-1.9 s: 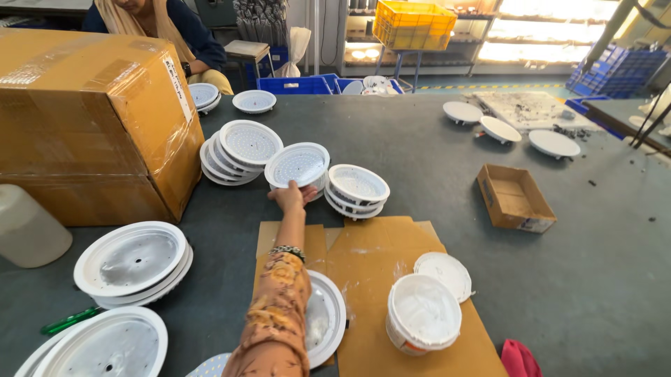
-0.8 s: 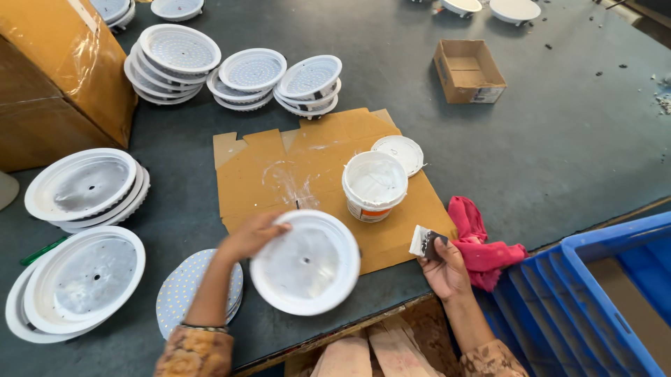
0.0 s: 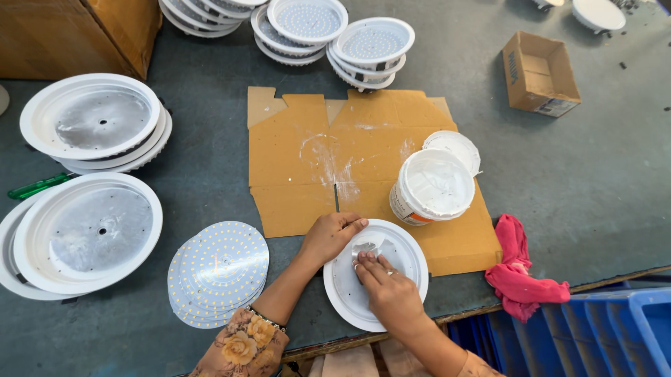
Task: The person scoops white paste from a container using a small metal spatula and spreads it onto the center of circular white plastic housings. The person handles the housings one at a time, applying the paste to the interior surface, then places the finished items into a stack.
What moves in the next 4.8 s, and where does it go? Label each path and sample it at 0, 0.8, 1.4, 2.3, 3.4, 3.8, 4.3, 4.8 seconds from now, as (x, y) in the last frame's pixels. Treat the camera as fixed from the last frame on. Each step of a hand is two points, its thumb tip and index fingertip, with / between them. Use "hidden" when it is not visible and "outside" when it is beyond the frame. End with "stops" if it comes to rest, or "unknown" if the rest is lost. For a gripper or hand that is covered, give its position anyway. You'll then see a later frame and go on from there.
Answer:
small metal spatula: (367, 254) (461, 205) (446, 187) (448, 173) (360, 261) (353, 296) (375, 241) (357, 250)
right hand: (371, 278)/(359, 261) (467, 213)/(460, 200) (455, 183)/(445, 178) (458, 173)/(448, 167) (376, 276)/(361, 270) (382, 312)/(359, 306) (383, 259)/(369, 243) (367, 269)/(353, 252)

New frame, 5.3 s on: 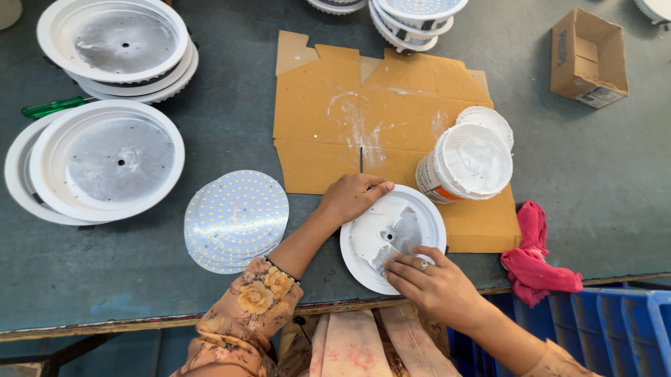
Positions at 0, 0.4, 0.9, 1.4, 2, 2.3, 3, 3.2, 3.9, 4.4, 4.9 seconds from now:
white round housing with metal center: (392, 239) (390, 240) (387, 240) (388, 243) (388, 240) (392, 241) (361, 232) (374, 227) (386, 231) stops
small metal spatula: (392, 260) (414, 260) (404, 218) (408, 267) (392, 211) (384, 248) (431, 244) (433, 245) (396, 206) (401, 240) (403, 211)
left hand: (389, 185)/(386, 190) (387, 187)/(383, 188) (387, 188)/(381, 191) (387, 192)/(381, 194) (389, 188)/(385, 190) (391, 187)/(387, 188) (314, 214)/(311, 211) (330, 242)/(320, 235) (360, 195)/(360, 186) stops
right hand: (407, 289)/(389, 271) (425, 280)/(410, 266) (416, 239)/(399, 226) (411, 296)/(403, 274) (403, 226)/(389, 210) (394, 268)/(377, 249) (446, 248)/(439, 238) (443, 245)/(437, 234) (405, 213)/(398, 201) (418, 260)/(402, 239) (420, 222)/(404, 213)

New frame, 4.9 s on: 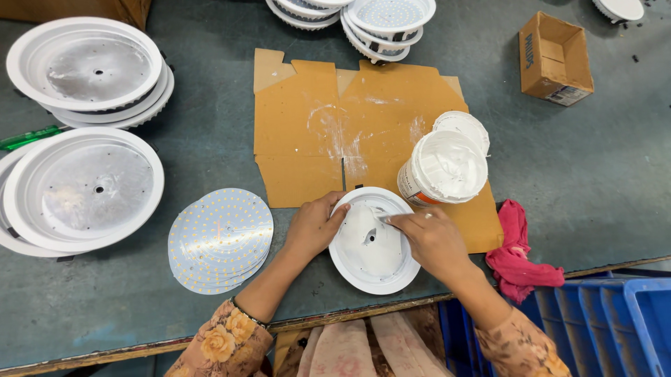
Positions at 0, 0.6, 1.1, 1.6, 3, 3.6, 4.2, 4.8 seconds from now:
small metal spatula: (389, 219) (382, 224) (380, 221) (376, 271) (442, 236) (423, 159) (440, 173) (454, 169)
round LED board disc: (221, 236) (221, 236) (221, 236) (221, 236) (223, 209) (322, 147) stops
left hand: (347, 206)/(348, 196) (348, 205)/(349, 197) (350, 204)/(350, 197) (349, 205)/(348, 198) (262, 215)/(213, 152) (276, 146)/(309, 106) (282, 151)/(311, 109) (282, 150)/(310, 109)
right hand: (406, 228)/(391, 221) (399, 235)/(384, 223) (395, 229)/(381, 219) (399, 286)/(378, 274) (457, 236)/(450, 224) (436, 162)/(420, 158) (445, 173)/(437, 173) (456, 166)/(446, 163)

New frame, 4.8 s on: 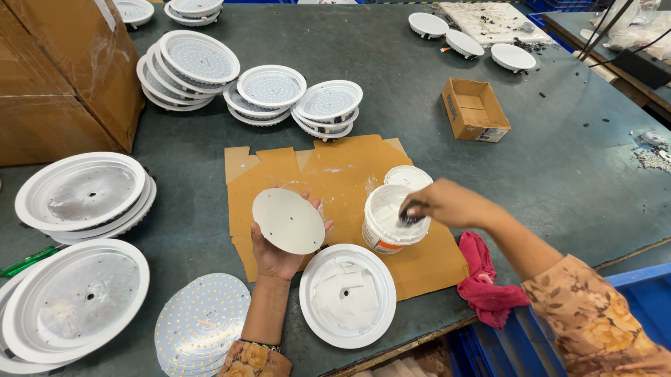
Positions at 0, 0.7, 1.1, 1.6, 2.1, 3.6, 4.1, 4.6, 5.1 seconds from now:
small metal spatula: (411, 215) (411, 217) (408, 186) (373, 195) (345, 231) (360, 276) (363, 256) (367, 284) (383, 231)
round LED board disc: (288, 221) (291, 222) (323, 230) (332, 232) (324, 229) (340, 242) (351, 250) (339, 240) (364, 263)
left hand: (253, 228)/(276, 188) (256, 228)/(283, 189) (283, 231)/(314, 196) (292, 229)/(322, 199) (282, 231)/(312, 195) (319, 258)/(328, 198) (334, 271)/(341, 201) (329, 254)/(317, 198) (344, 291)/(368, 213)
right hand: (411, 212)/(403, 210) (414, 213)/(406, 209) (412, 186)/(404, 178) (382, 196)/(373, 187) (366, 242)/(353, 230) (382, 289)/(368, 275) (386, 273)/(377, 258) (396, 300)/(382, 286) (402, 246)/(397, 231)

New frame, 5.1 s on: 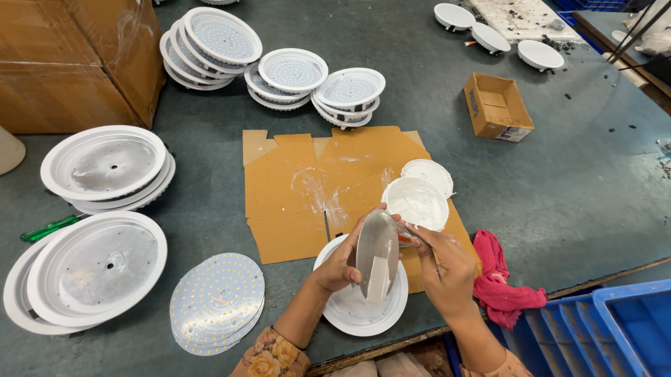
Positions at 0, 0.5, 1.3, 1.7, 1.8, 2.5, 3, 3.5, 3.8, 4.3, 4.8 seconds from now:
small metal spatula: (398, 223) (390, 223) (392, 217) (385, 241) (386, 247) (371, 247) (386, 238) (374, 238) (361, 272) (371, 215) (353, 256)
round LED board disc: (377, 254) (379, 253) (372, 247) (371, 244) (367, 241) (350, 232) (346, 231) (351, 236) (347, 233) (355, 238) (345, 227)
left hand: (358, 280)/(383, 205) (364, 276)/(384, 204) (355, 274)/(379, 197) (354, 270)/(373, 194) (346, 262)/(370, 192) (329, 236)/(354, 192) (319, 234)/(350, 193) (330, 243)/(357, 195) (328, 240)/(350, 194) (339, 250)/(358, 195) (331, 241)/(339, 188)
right hand: (417, 240)/(413, 224) (396, 246)/(395, 230) (409, 236)/(401, 218) (400, 259)/(395, 245) (407, 260)/(402, 245) (383, 263)/(377, 248) (405, 254)/(399, 239) (387, 251)/(380, 236) (379, 289)/(371, 275) (387, 228)/(383, 214) (370, 265)/(364, 246)

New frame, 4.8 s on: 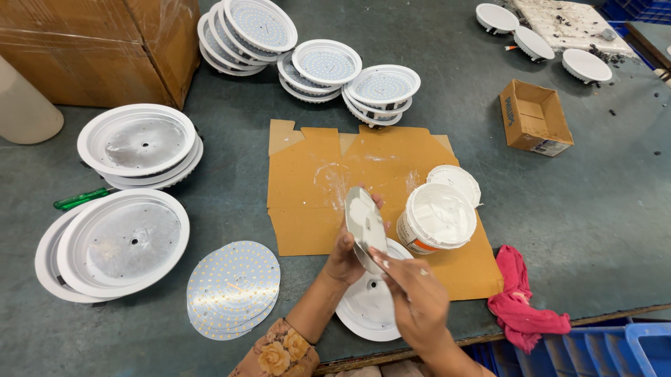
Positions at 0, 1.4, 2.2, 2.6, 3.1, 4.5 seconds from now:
small metal spatula: (372, 259) (370, 264) (391, 227) (379, 294) (372, 239) (420, 214)
round LED board disc: (365, 227) (361, 226) (377, 240) (368, 230) (378, 237) (369, 227)
left hand: (352, 241)/(361, 186) (340, 227)/(359, 193) (357, 250)/(386, 194) (352, 239)/(368, 187) (354, 247)/(383, 194) (323, 205)/(374, 192)
right hand: (388, 269)/(385, 250) (384, 289)/(378, 271) (405, 245)/(402, 231) (403, 302)/(398, 291) (385, 265)/(382, 245) (439, 226)/(434, 211)

